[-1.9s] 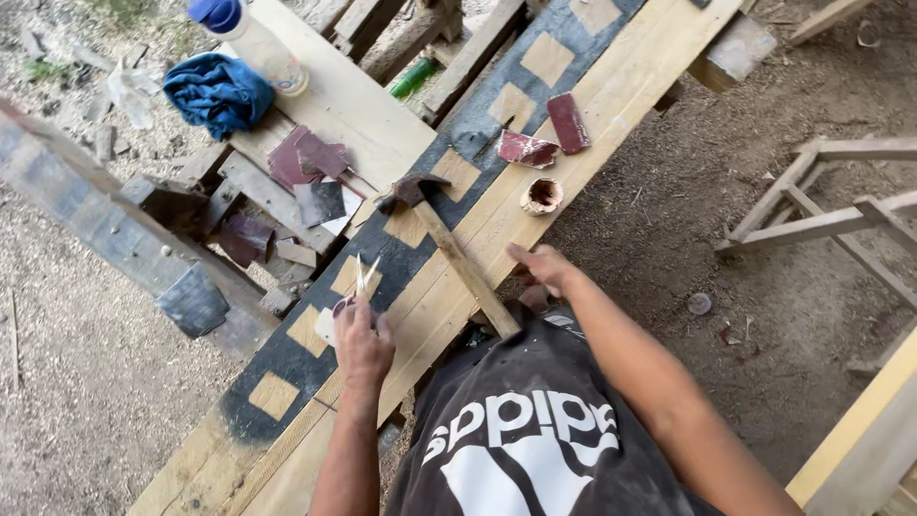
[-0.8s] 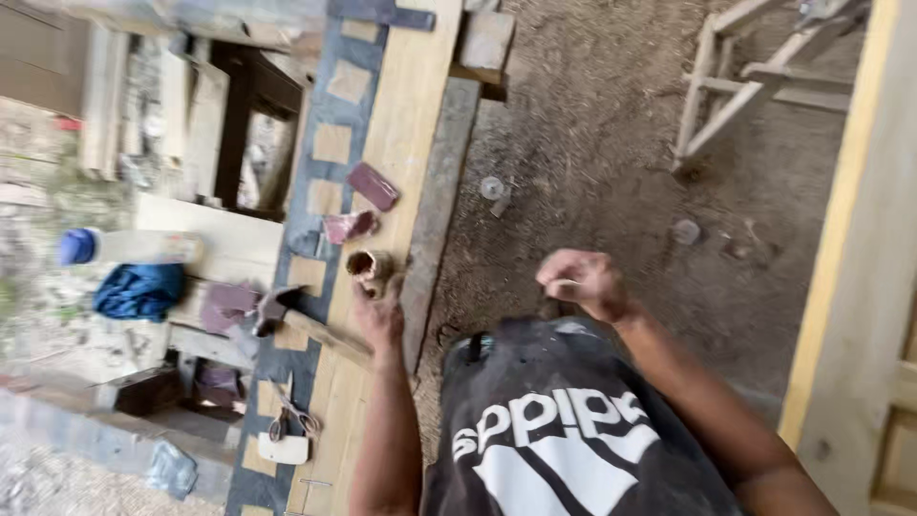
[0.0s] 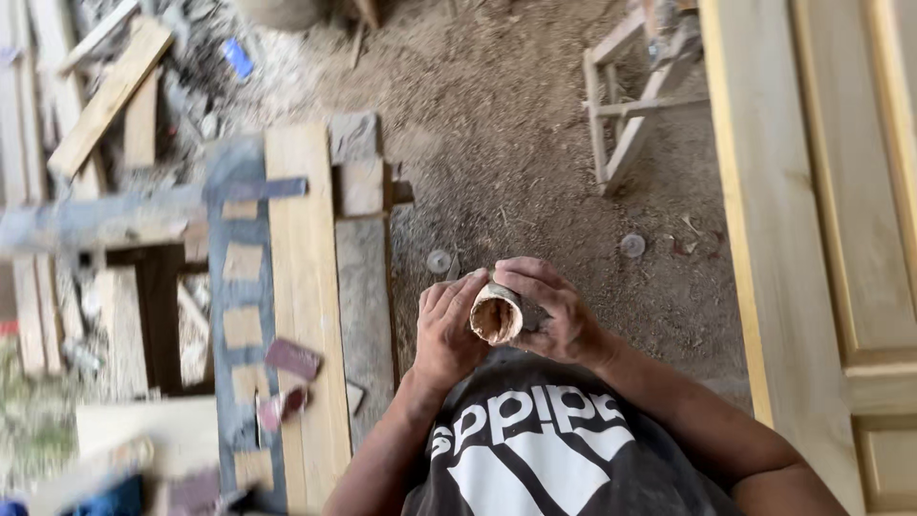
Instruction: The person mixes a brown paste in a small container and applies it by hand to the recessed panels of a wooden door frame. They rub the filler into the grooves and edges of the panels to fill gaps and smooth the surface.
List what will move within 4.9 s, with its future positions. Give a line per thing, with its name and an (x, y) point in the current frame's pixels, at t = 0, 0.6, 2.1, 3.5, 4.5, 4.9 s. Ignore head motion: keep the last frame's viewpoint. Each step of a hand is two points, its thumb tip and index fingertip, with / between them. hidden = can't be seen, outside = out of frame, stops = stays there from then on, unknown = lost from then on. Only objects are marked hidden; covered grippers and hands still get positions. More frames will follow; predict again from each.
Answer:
small container of brown paste: (497, 317) (575, 200) outside outside (916, 71) (878, 72)
left hand: (498, 315)/(483, 270) (558, 194)/(584, 163) outside outside outside outside
right hand: (494, 344)/(497, 276) (577, 195)/(605, 146) outside outside outside (886, 23)/outside

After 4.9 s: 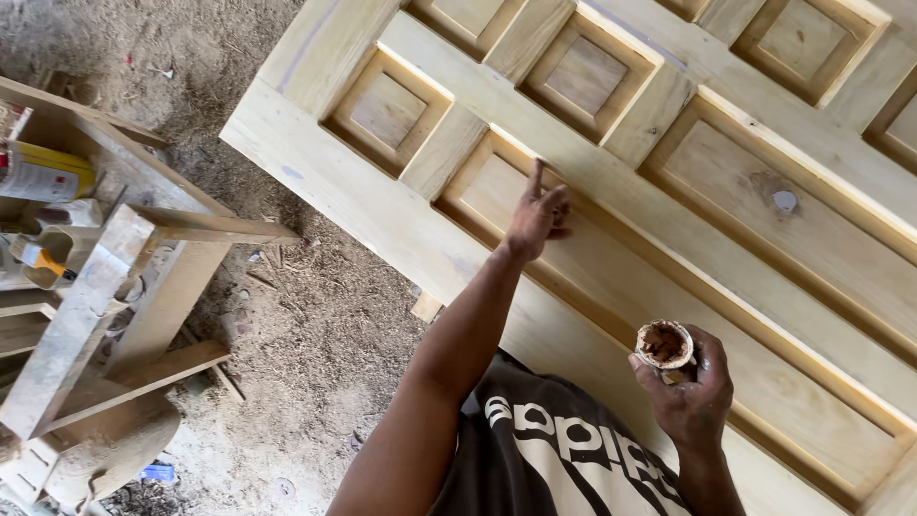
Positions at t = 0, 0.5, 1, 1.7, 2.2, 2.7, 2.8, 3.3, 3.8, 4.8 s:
small container of brown paste: (665, 348) (600, 328) (547, 304) (469, 291) (477, 283) (467, 274) (463, 275) (429, 260) (424, 283) (442, 285)
left hand: (558, 189)/(546, 169) (557, 362)/(579, 333) (500, 340)/(517, 317) (385, 148)/(417, 126) (391, 129)/(419, 128) (392, 133)/(426, 130) (387, 138)/(421, 134) (376, 255)/(409, 233) (376, 290)/(403, 268) (312, 246)/(318, 205)
right hand: (639, 358)/(674, 330) (581, 343)/(612, 303) (533, 322)/(562, 284) (450, 293)/(488, 279) (456, 282)/(495, 275) (446, 273)/(486, 263) (443, 276)/(483, 264) (406, 266)/(441, 239) (409, 289)/(437, 263) (419, 284)/(457, 263)

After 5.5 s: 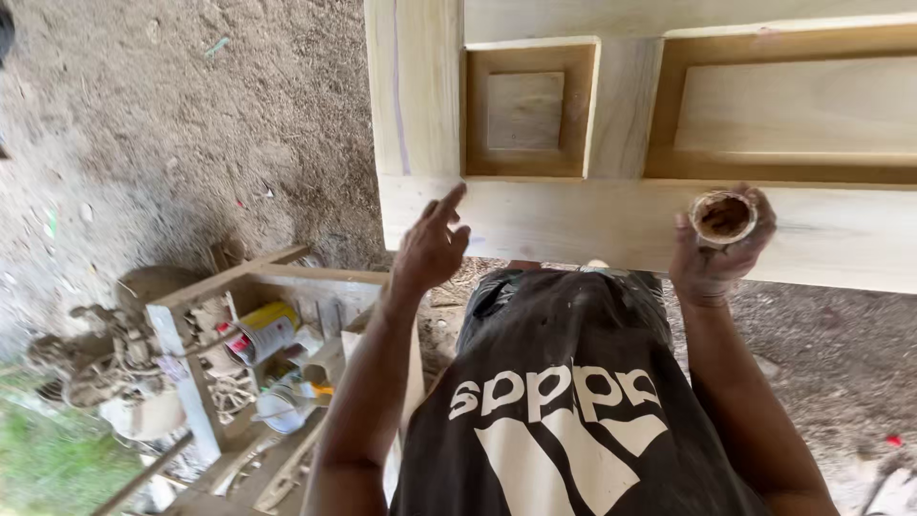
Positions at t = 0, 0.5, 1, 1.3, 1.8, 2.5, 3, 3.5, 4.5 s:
small container of brown paste: (724, 218) (723, 216) (721, 217) (724, 218) (796, 250) (808, 277) (727, 283) (689, 276) (607, 270)
left hand: (465, 233)/(461, 186) (436, 210)/(464, 166) (447, 181)/(474, 166) (450, 203)/(468, 173) (627, 216)/(649, 167) (645, 230)/(655, 197) (720, 339)/(722, 306) (687, 340)/(700, 292) (456, 26)/outside
right hand: (685, 214)/(754, 194) (681, 211)/(769, 199) (688, 211)/(755, 189) (688, 213)/(756, 190) (766, 249)/(816, 221) (778, 298)/(807, 256) (713, 293)/(742, 264) (680, 287)/(701, 253) (572, 263)/(620, 255)

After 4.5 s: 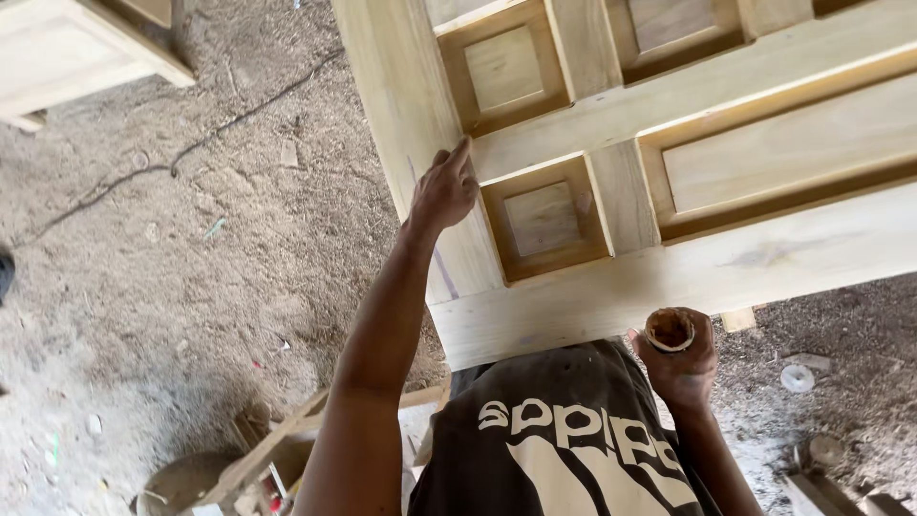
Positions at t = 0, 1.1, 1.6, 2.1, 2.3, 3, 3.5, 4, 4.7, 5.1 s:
small container of brown paste: (669, 331) (699, 299) (758, 272) (765, 259) (766, 261) (774, 237) (760, 228) stops
left hand: (471, 177)/(464, 131) (481, 116)/(488, 118) (569, 134)/(570, 106) (572, 137)/(569, 96) (576, 133)/(572, 94) (590, 132)/(576, 101) (671, 158)/(681, 130) (712, 110)/(729, 90) (745, 37)/(798, 21) (736, 29)/(784, 23)
right hand: (635, 334)/(675, 315) (661, 302)/(701, 281) (713, 272)/(770, 250) (719, 260)/(793, 233) (719, 263)/(783, 240) (728, 230)/(789, 208) (717, 218)/(786, 195) stops

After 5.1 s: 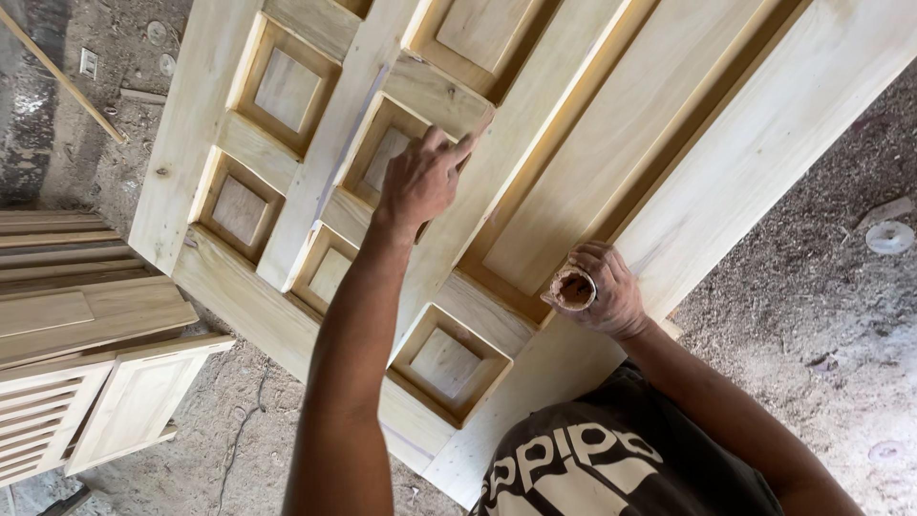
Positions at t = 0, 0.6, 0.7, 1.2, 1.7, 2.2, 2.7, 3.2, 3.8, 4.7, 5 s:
small container of brown paste: (573, 290) (549, 313) (516, 343) (399, 464) (335, 476) (251, 394) (223, 324) (208, 308) (205, 295) (286, 356) (291, 352)
left hand: (447, 163)/(475, 134) (517, 381)/(519, 345) (501, 407)/(500, 367) (389, 515)/(394, 475) outside/(317, 504) (228, 448)/(230, 409) (205, 363)/(227, 329) (170, 327)/(204, 311) (134, 299)/(173, 291) (224, 193)/(230, 199) (242, 201)/(243, 211)
right hand: (549, 295)/(574, 253) (534, 315)/(540, 288) (505, 341)/(503, 323) (393, 459)/(387, 442) (343, 474)/(328, 459) (249, 399)/(245, 376) (223, 327)/(218, 306) (208, 309)/(211, 292) (200, 295)/(215, 286) (275, 354)/(294, 342) (279, 351)/(298, 338)

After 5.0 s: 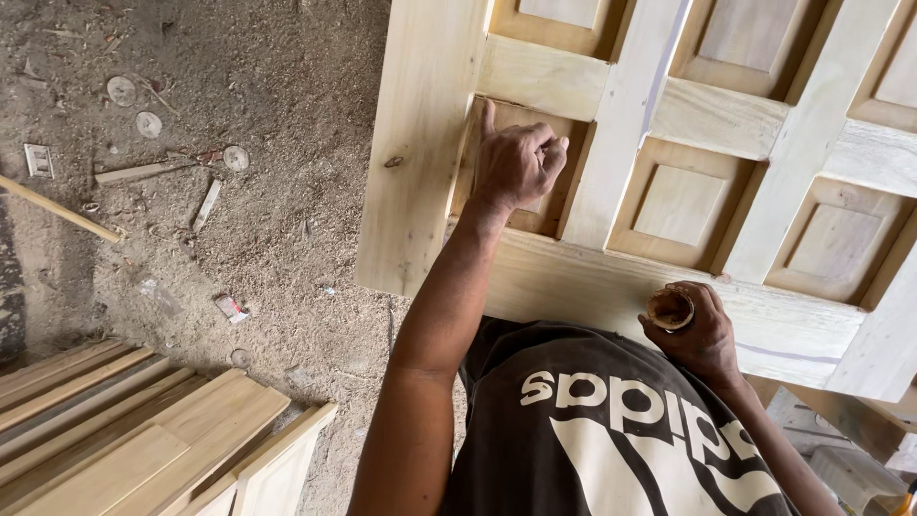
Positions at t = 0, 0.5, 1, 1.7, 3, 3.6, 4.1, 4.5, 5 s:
left hand: (562, 143)/(547, 163) (561, 137)/(549, 151) (484, 127)/(453, 90) (538, 123)/(479, 100) (561, 145)/(510, 102) (595, 135)/(530, 109) (599, 103)/(529, 106) (565, 120)/(516, 107) (588, 136)/(544, 106)

